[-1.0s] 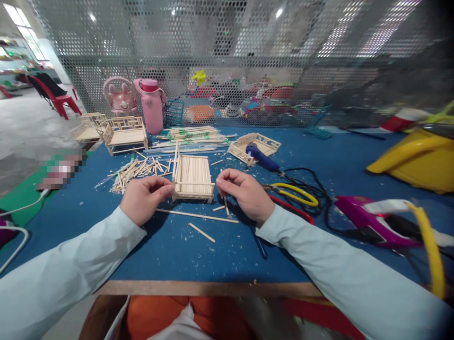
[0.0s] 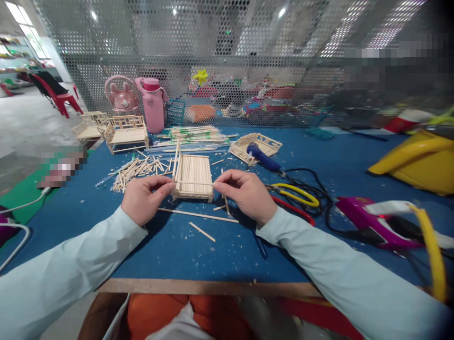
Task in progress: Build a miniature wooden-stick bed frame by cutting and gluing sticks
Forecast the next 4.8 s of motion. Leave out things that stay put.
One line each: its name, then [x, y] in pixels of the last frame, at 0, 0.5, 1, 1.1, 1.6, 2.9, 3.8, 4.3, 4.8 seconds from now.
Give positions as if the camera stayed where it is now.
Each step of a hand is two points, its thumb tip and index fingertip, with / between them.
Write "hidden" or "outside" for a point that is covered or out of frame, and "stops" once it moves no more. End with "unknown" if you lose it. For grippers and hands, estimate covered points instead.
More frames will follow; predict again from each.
left hand: [174, 184]/[175, 186] [173, 190]/[163, 184] [186, 208]/[184, 200] [186, 204]/[182, 193] [162, 192]/[163, 174] [211, 200]/[207, 210] [192, 202]/[204, 208] [189, 200]/[200, 198] [195, 204]/[194, 203]
right hand: [211, 185]/[215, 187] [234, 164]/[238, 168] [216, 165]/[206, 147] [216, 168]/[205, 151] [234, 184]/[220, 167] [238, 184]/[225, 178] [233, 170]/[252, 172] [239, 180]/[246, 172] [233, 180]/[241, 174]

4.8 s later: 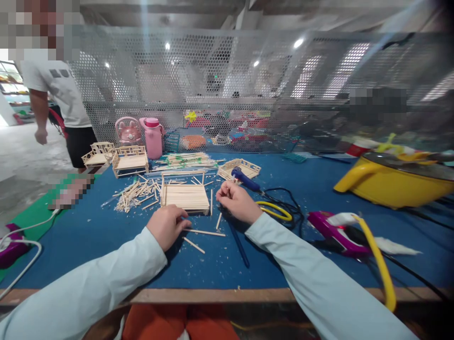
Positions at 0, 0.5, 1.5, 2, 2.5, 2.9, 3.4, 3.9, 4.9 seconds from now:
left hand: [188, 221]/[187, 221] [185, 217]/[183, 219] [182, 216]/[187, 213] [198, 213]/[197, 214] [184, 208]/[191, 205] [185, 211]/[188, 220] [194, 221]/[192, 223] [198, 219]/[193, 204] [187, 217]/[191, 213]
right hand: [219, 199]/[226, 194] [215, 211]/[216, 201] [206, 198]/[206, 198] [201, 200]/[204, 200] [205, 197]/[208, 198] [203, 199]/[207, 200] [203, 202]/[207, 203] [196, 216]/[202, 218] [211, 192]/[216, 194]

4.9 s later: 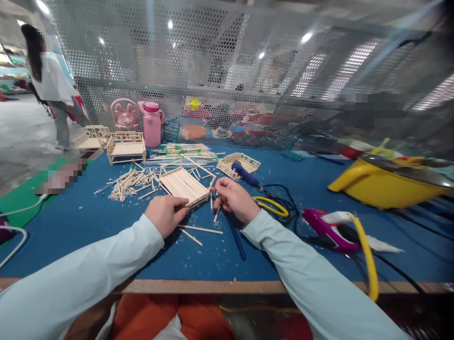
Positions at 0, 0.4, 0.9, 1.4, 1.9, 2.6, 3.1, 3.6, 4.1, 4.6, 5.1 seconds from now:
blue hot glue gun: [245, 175] [245, 175] [245, 175] [245, 175] [245, 175] [245, 175] [241, 171] [256, 156] [235, 171] [217, 188] [216, 188]
short wooden post stick: hidden hidden [201, 192] [185, 201] [187, 201] [186, 200] [186, 199] [185, 199] [170, 186] stops
left hand: [186, 209]/[189, 204] [182, 208]/[185, 201] [183, 210]/[183, 199] [184, 208]/[186, 204] [186, 202]/[188, 202] [186, 202]/[187, 203] [185, 202]/[186, 203] [184, 202]/[187, 204] [174, 189]/[173, 193] [170, 185]/[168, 192] [172, 188]/[169, 194]
right hand: [212, 185]/[216, 187] [216, 187]/[221, 189] [204, 188]/[203, 190] [187, 195]/[186, 199] [189, 199]/[185, 192] [194, 196]/[185, 192] [239, 175]/[241, 170] [248, 157]/[247, 166] [245, 177]/[234, 187] [223, 191]/[223, 201] [222, 191]/[225, 202]

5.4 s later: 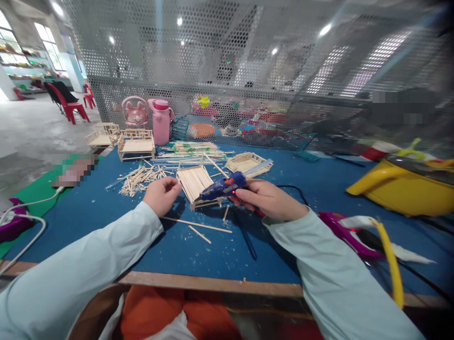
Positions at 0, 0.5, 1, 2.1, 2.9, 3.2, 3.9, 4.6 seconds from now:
blue hot glue gun: [224, 187] [273, 148] [254, 171] [254, 179] stops
short wooden post stick: [178, 182] [181, 184] [186, 183] [184, 194] [194, 200] stops
left hand: [181, 185]/[178, 192] [184, 185]/[183, 190] [186, 186]/[186, 189] [181, 196]/[185, 196] [192, 206]/[188, 205] [192, 205]/[187, 205] [177, 198]/[182, 196] [195, 210]/[184, 204]
right hand: [232, 191]/[236, 202] [277, 154]/[267, 160] [256, 174]/[253, 169] [201, 192]/[198, 194] [196, 196]/[194, 200] [196, 195]/[194, 200] [242, 169]/[237, 165] [238, 168]/[231, 164]

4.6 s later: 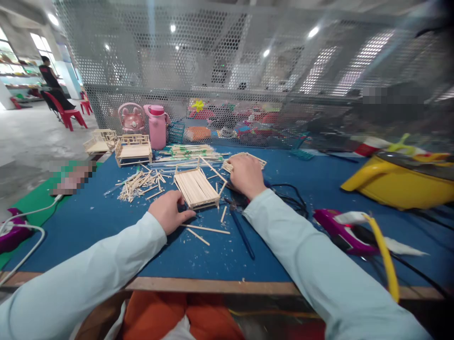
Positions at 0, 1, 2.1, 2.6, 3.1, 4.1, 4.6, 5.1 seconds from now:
left hand: [193, 212]/[182, 207] [189, 197]/[190, 197] [191, 210]/[186, 209] [191, 208]/[188, 210] [190, 207]/[187, 210] [182, 204]/[184, 198] [177, 198]/[187, 193] [178, 199]/[194, 193]
right hand: [234, 169]/[227, 166] [212, 188]/[201, 185] [194, 197]/[189, 194] [193, 198]/[188, 197] [192, 199]/[187, 200] [204, 202]/[189, 188] [200, 200]/[187, 197] [200, 200]/[189, 198]

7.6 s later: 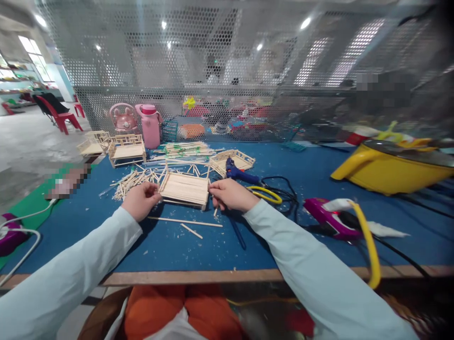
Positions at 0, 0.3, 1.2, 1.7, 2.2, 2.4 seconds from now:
medium-length wooden stick: [207, 187] [207, 187] [207, 187] [211, 192] [219, 178] [222, 169]
left hand: [163, 195]/[160, 191] [161, 200]/[157, 195] [153, 225]/[155, 217] [196, 211]/[197, 211] [185, 199]/[193, 192] [181, 201]/[192, 194]
right hand: [210, 192]/[204, 198] [206, 192]/[193, 190] [218, 211]/[216, 218] [207, 187]/[209, 188] [217, 177]/[213, 172] [216, 176]/[216, 161]

